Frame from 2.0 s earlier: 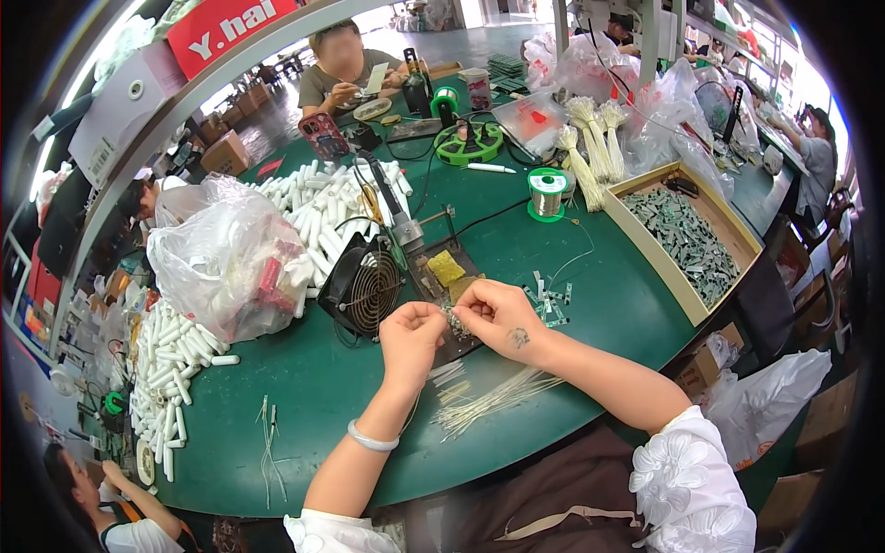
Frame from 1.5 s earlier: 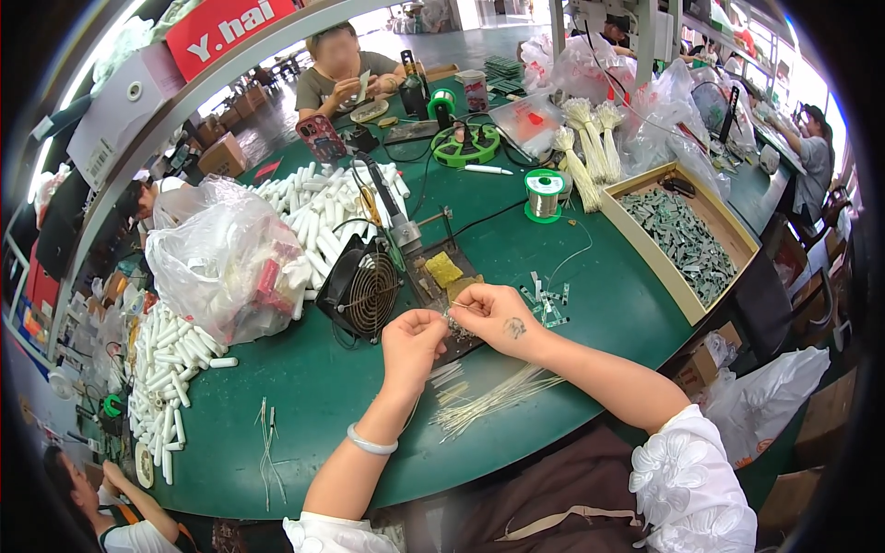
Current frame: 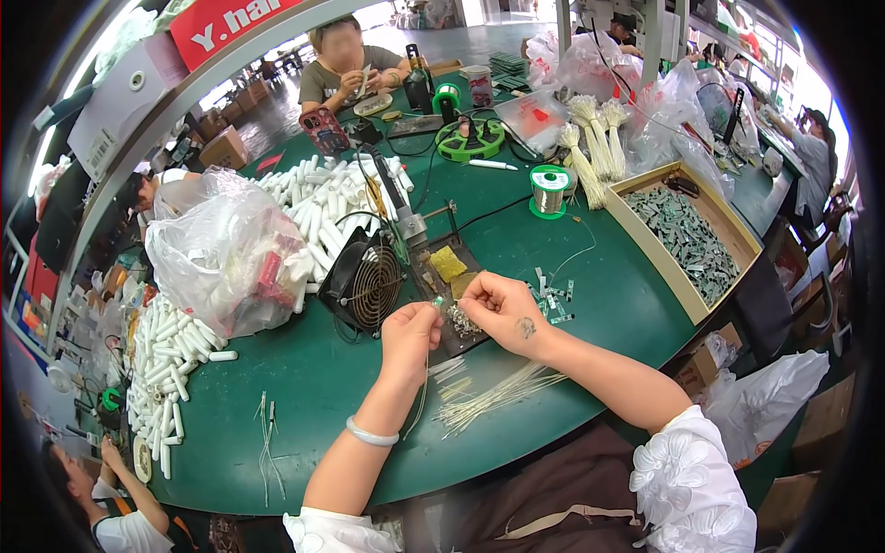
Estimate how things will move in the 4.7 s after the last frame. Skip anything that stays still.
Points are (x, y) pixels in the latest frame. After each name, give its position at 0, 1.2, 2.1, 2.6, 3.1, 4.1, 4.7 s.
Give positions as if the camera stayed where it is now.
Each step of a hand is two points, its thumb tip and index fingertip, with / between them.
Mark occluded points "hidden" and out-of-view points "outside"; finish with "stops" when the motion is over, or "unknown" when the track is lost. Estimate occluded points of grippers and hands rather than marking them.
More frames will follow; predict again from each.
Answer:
small green circuit board with wire lead: (438, 301) (425, 332) (363, 381) (439, 346) (448, 362) (454, 362) (454, 355)
left hand: (434, 309)/(438, 311) (420, 337)/(421, 341) (359, 383)/(359, 381) (435, 352)/(435, 348) (436, 367)/(436, 362) (446, 367)/(445, 358) (449, 358)/(448, 357)
right hand: (462, 304)/(471, 305) (464, 325)/(473, 322) (472, 356)/(471, 352) (480, 391)/(481, 389) (473, 368)/(476, 363) (461, 352)/(466, 352) (459, 349)/(464, 349)

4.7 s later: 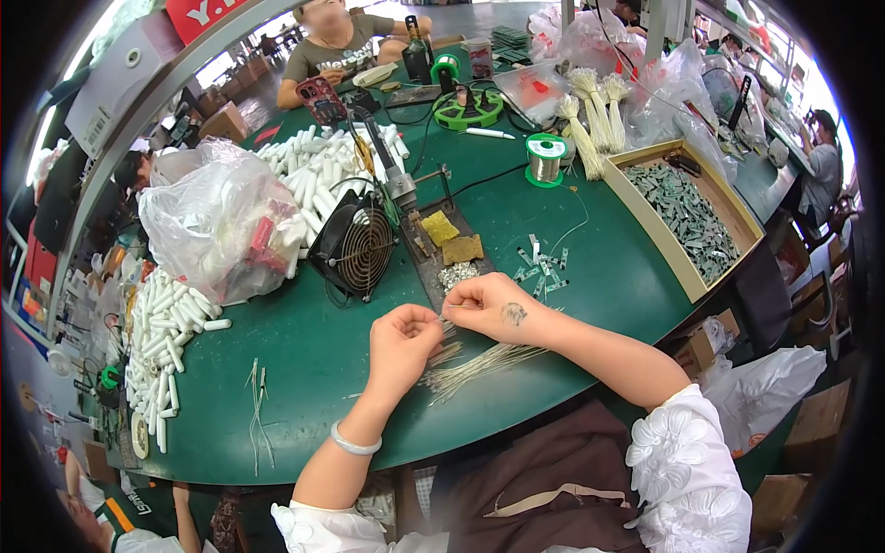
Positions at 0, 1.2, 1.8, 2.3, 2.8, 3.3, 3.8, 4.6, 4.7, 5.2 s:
small green circuit board with wire lead: (442, 319) (440, 269) (430, 264) (416, 287) (244, 377) (263, 374) stops
small green circuit board: hidden hidden hidden hidden (532, 252) (487, 254) (475, 275) (473, 280) (471, 282) (462, 297)
thin piece of solder wire: hidden (444, 264) (449, 255) (522, 198) hidden hidden hidden hidden hidden hidden
left hand: (439, 323)/(439, 323) (428, 270)/(429, 272) (422, 271)/(426, 273) (408, 293)/(410, 298) (243, 381)/(245, 383) (258, 374)/(255, 367) (445, 346)/(438, 343) stops
right hand: (449, 315)/(455, 316) (448, 271)/(455, 267) (456, 258)/(461, 260) (521, 207)/(525, 209) (536, 255)/(545, 251) (497, 252)/(495, 249) (481, 282)/(479, 277) (479, 283)/(479, 279) (479, 286)/(479, 283) (469, 300)/(472, 297)

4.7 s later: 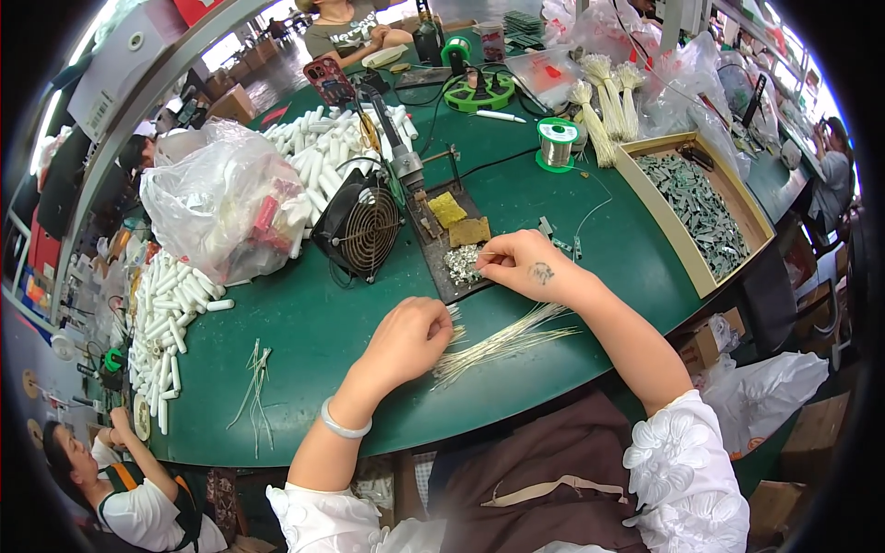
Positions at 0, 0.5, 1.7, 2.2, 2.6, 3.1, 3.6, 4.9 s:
small green circuit board: (477, 265) (467, 280) (461, 295) (453, 298) (454, 304) (452, 301) (452, 299) (450, 282)
left hand: (444, 331)/(437, 331) (449, 330)/(443, 328) (444, 311)/(440, 309) (446, 306)/(441, 306) (448, 312)/(446, 310) (446, 309)/(444, 306) (444, 304)/(442, 304) (443, 289)/(445, 289)
right hand: (485, 269)/(485, 267) (475, 283)/(478, 281) (472, 291)/(472, 286) (460, 291)/(455, 289) (457, 297)/(459, 292) (455, 291)/(453, 291) (454, 288)/(453, 289) (456, 275)/(455, 267)

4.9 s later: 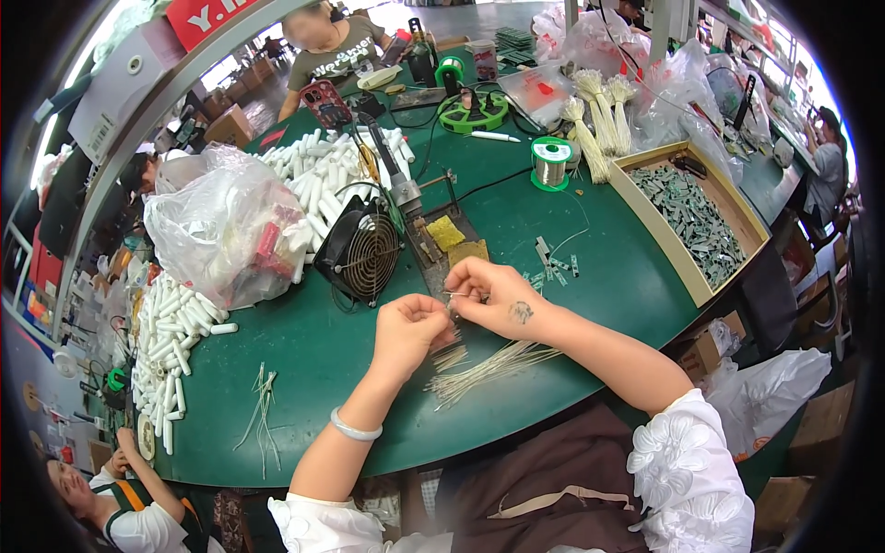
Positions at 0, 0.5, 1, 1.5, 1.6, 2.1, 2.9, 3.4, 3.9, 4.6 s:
small green circuit board: (451, 306) (445, 280) (444, 274) (437, 275) (437, 277) (418, 319) (419, 367) (395, 380) (448, 335) (451, 329)
long cream wire: hidden hidden hidden hidden hidden hidden (445, 354) (424, 366) (456, 322) (459, 320)
thin piece of solder wire: (452, 294) (452, 277) (451, 273) (452, 272) (452, 274) hidden hidden hidden hidden hidden
left hand: (444, 313)/(446, 312) (436, 284)/(440, 286) (436, 280)/(439, 280) (431, 283)/(434, 283) (431, 285)/(434, 284) (414, 324)/(413, 329) (410, 381)/(408, 380) (387, 390)/(385, 381) (436, 341)/(439, 344) (443, 334)/(442, 329)
right hand: (456, 299)/(455, 291) (458, 282)/(466, 279) (456, 280)/(463, 276) (458, 277)/(465, 276) (459, 277)/(466, 277) (469, 372)/(471, 366) (463, 359)/(465, 352) (463, 341)/(466, 339) (474, 319)/(467, 305) (463, 324)/(465, 318)

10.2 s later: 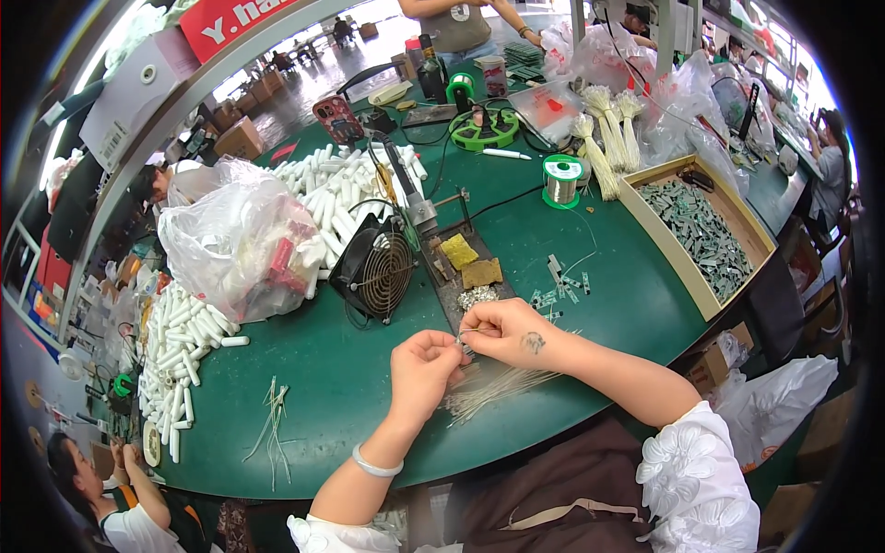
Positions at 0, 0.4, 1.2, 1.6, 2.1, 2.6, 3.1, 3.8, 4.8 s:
small green circuit board: (465, 346) (461, 337) (459, 301) (461, 299) (459, 300) (457, 293) (429, 303) (444, 327) (463, 347)
left hand: (458, 343)/(458, 345) (456, 337)/(457, 341) (450, 299)/(453, 299) (452, 296)/(455, 296) (450, 300)/(451, 298) (450, 297)/(451, 295) (425, 309)/(427, 315) (440, 334)/(439, 338) (453, 351)/(456, 349)
right hand: (466, 340)/(472, 338) (462, 331)/(469, 333) (470, 298)/(479, 296) stops

